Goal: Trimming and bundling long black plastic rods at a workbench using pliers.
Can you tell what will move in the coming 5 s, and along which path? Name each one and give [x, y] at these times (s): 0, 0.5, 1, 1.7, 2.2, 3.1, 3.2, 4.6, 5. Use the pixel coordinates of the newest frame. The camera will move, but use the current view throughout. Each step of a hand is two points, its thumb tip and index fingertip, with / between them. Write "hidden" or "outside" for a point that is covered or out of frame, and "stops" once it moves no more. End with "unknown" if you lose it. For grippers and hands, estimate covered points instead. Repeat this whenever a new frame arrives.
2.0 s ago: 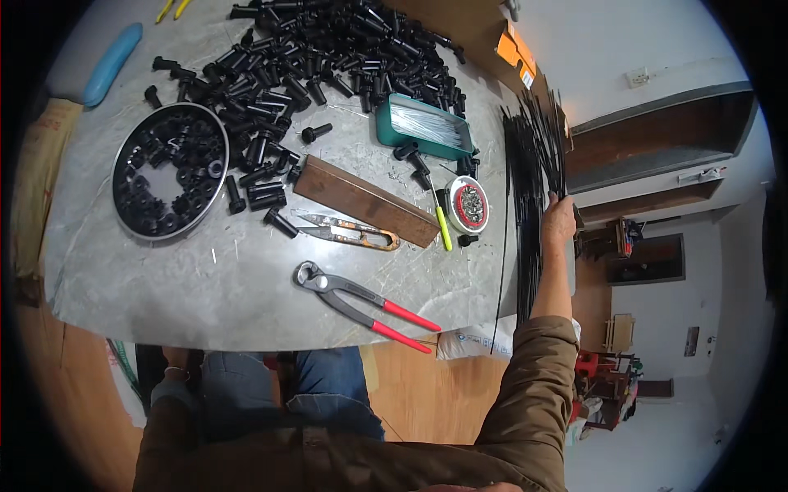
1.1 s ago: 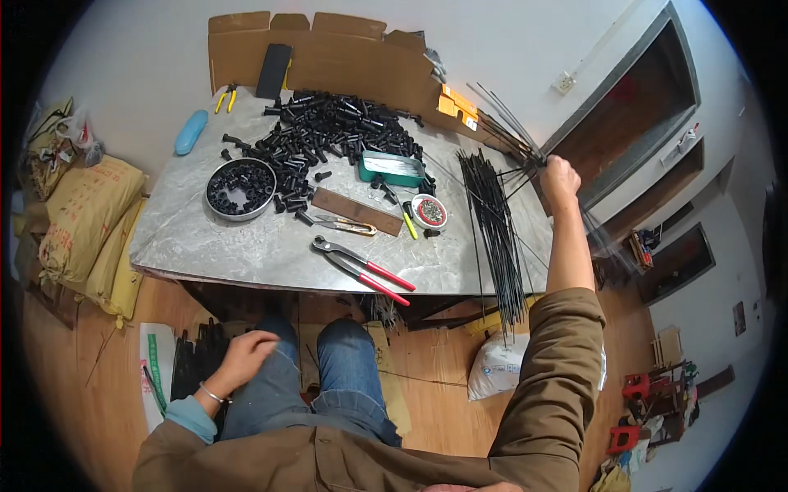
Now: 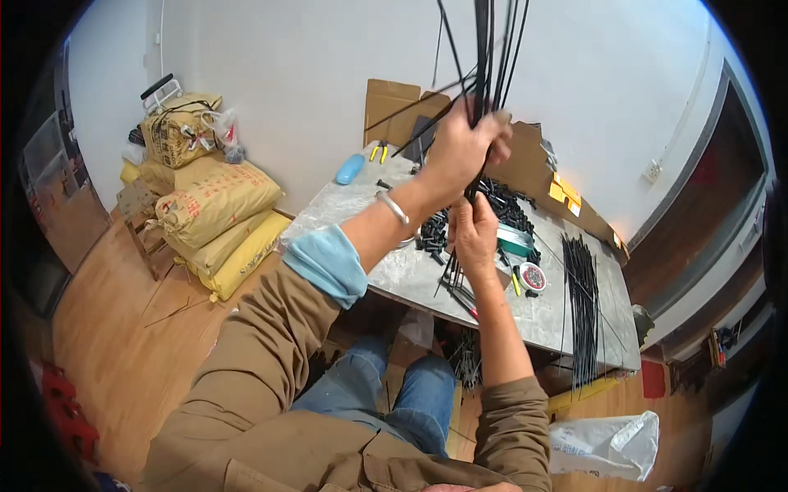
bundle of long black rods: [477, 166] [454, 192] [488, 219] [508, 243] [439, 186] [493, 226] [496, 229] [472, 210] [469, 213]
few loose black rods: hidden hidden hidden hidden [582, 262] [542, 251] [543, 252] [561, 288] [561, 288]
red-handled pincer pliers: [461, 295] [461, 295] [461, 295] [461, 295] [461, 295] [461, 295] [461, 295] [461, 295] [495, 304]
left hand: [501, 121]/[497, 133] [460, 147]/[472, 165] [505, 199]/[495, 211] [517, 226]/[510, 233] [464, 148]/[462, 169] [495, 193]/[501, 209] [498, 195]/[505, 210] [484, 196]/[492, 201] [484, 218]/[492, 222]
right hand: [456, 201]/[451, 210] [456, 217]/[443, 226] [501, 241]/[491, 247] [523, 255]/[515, 260] [583, 248]/[577, 256] [519, 236]/[516, 228] [516, 241]/[514, 232] [506, 280]/[511, 278] [495, 316]/[504, 298]

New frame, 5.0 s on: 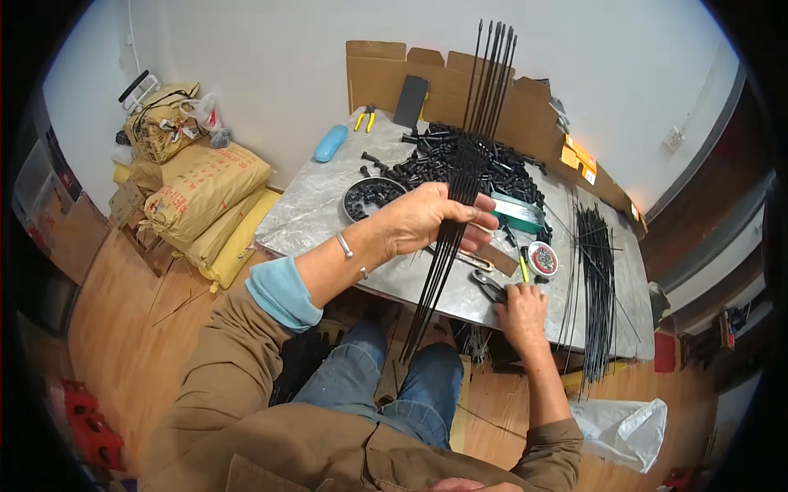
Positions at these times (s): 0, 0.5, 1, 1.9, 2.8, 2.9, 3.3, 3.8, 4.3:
bundle of long black rods: [461, 197] [462, 220] [455, 268] [460, 256] [465, 259] [464, 259] [468, 263] stops
red-handled pincer pliers: [499, 294] [517, 303] stops
thin silver wire: hidden hidden hidden hidden [533, 191] [530, 198] [512, 246] [507, 242] [505, 243]
left hand: [479, 204]/[491, 207] [465, 263]/[484, 271] [452, 301]/[461, 306] [483, 255]/[491, 252] [484, 258]/[498, 249] [483, 255]/[497, 247] [487, 254]/[502, 248] [491, 259]/[505, 255] [493, 265]/[507, 260]
right hand: [499, 305]/[509, 285] [460, 240]/[459, 238] [490, 210]/[473, 190] [511, 206]/[508, 206] [532, 192]/[536, 191] [532, 197]/[533, 196] [524, 255]/[522, 244] [526, 249]/[522, 236] [518, 253]/[518, 241]

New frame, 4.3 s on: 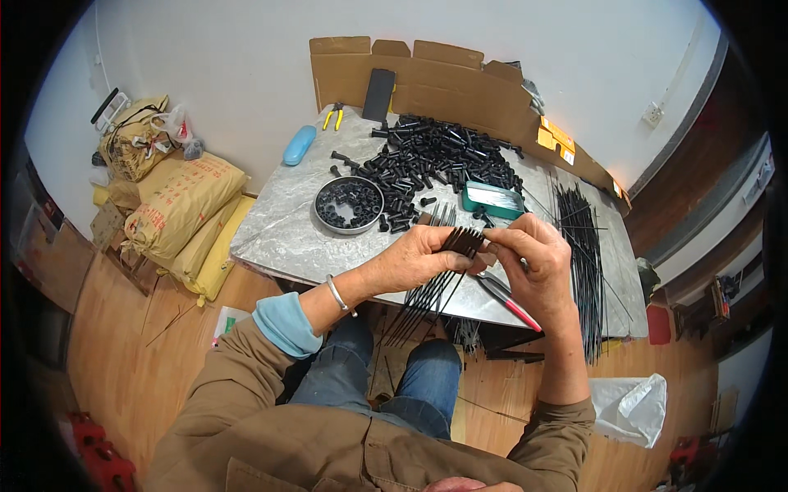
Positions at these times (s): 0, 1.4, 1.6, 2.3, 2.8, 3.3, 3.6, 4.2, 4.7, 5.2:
bundle of long black rods: [445, 264] [442, 267] [441, 266] [441, 277] [441, 294] [437, 290] [439, 288] [438, 285] hidden hidden
thin silver wire: [481, 239] [465, 240] [463, 238] [462, 242] [519, 238] [528, 299] [528, 318] [507, 319] hidden hidden
thin silver wire: hidden hidden hidden hidden hidden [490, 195] [499, 199] [473, 239] [468, 235] [466, 232]
left hand: [471, 262]/[486, 255] [456, 279]/[465, 266] [454, 279]/[463, 265] [439, 319]/[449, 277] [442, 320]/[451, 264] [438, 339]/[449, 282] [437, 342]/[451, 283] [432, 341]/[450, 283] unknown
right hand: [496, 247]/[495, 235] [469, 249]/[486, 243] [467, 247]/[487, 240] [462, 230]/[467, 226] [446, 214]/[445, 205] [496, 199]/[500, 197] [505, 199]/[510, 197] [488, 240]/[487, 236] [485, 235]/[483, 229] [480, 230]/[479, 227]

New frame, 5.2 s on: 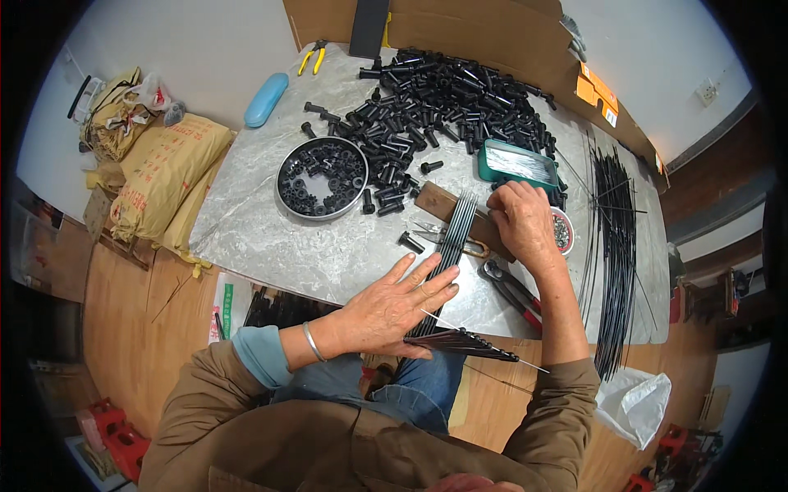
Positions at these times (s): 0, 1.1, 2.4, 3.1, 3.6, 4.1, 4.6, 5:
thin silver wire: hidden [500, 344] [517, 349] [525, 349] [529, 329] [510, 353] [500, 360] [504, 361]
thin silver wire: hidden hidden hidden hidden hidden [513, 157] [499, 224] [500, 225]
right hand: [499, 210]/[498, 206] [489, 207]/[489, 204] [495, 210]/[494, 208] [494, 205]/[494, 202] [494, 202]/[494, 200] [523, 159]/[526, 157] [518, 230]/[516, 223] [521, 233]/[517, 225]

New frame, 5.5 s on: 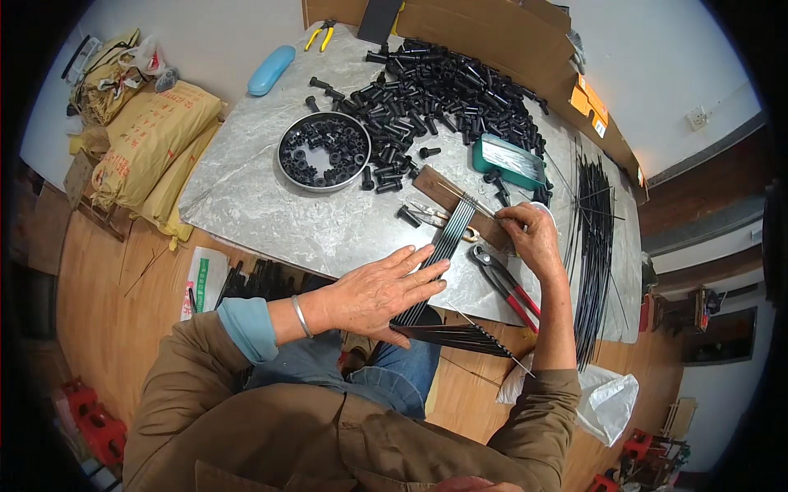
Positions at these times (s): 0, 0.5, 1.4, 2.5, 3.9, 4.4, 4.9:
bundle of long black rods: [428, 277] [428, 276] hidden [433, 290] [465, 275] [378, 316] [403, 377]
thin silver wire: [494, 342] [496, 341] hidden [526, 289] [608, 228] hidden hidden
thin silver wire: [464, 197] [464, 197] hidden hidden [529, 266] [382, 295] [418, 354]
thin silver wire: [485, 210] [481, 208] [477, 206] hidden hidden [387, 305] [423, 364]
right hand: [507, 222]/[502, 215] [502, 216]/[499, 211] [494, 210]/[492, 205] [476, 231]/[464, 209] [380, 373]/[385, 358] [337, 391]/[334, 377] [443, 354]/[431, 335]

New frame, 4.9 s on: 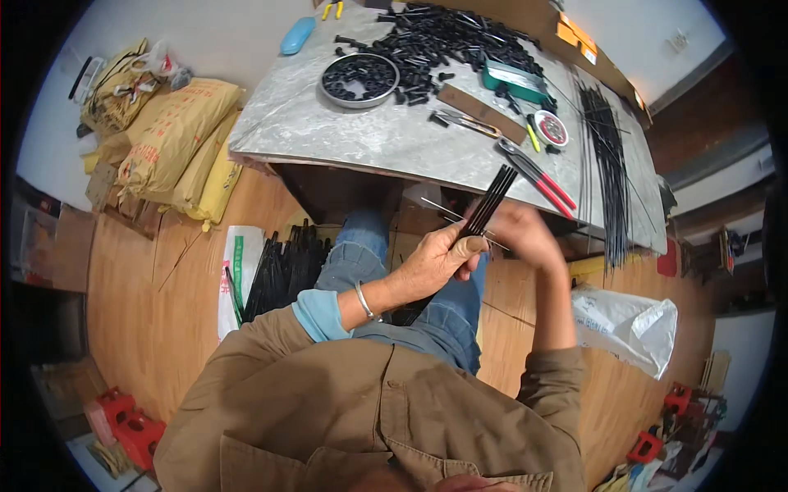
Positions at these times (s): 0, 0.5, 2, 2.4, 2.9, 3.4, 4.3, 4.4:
bundle of long black rods: [456, 250] [435, 283] [434, 277] [444, 261] [464, 252] [458, 266] [423, 273] [423, 274]
thin silver wire: [465, 223] [456, 215] [478, 224] [476, 218] [493, 226] [482, 222] [457, 213] [457, 212]
thin silver wire: [472, 232] [467, 228] [475, 231] [474, 224] [492, 232] [481, 229] [454, 221] [453, 220]
black plastic flanged sleeve: hidden hidden hidden hidden hidden [469, 46] [412, 190] [410, 189]
left hand: [477, 237]/[480, 250] [469, 233]/[476, 238] [457, 240]/[469, 230] [458, 38]/[456, 40] [462, 34]/[458, 30] [474, 59]/[468, 57] [430, 190]/[433, 195] [430, 189]/[433, 191]
right hand: [488, 232]/[473, 221] [509, 209]/[503, 203] [441, 252]/[427, 242] [451, 238]/[439, 234] [466, 237]/[455, 233] [468, 240]/[453, 237] [435, 236]/[422, 233] [435, 235]/[421, 233]

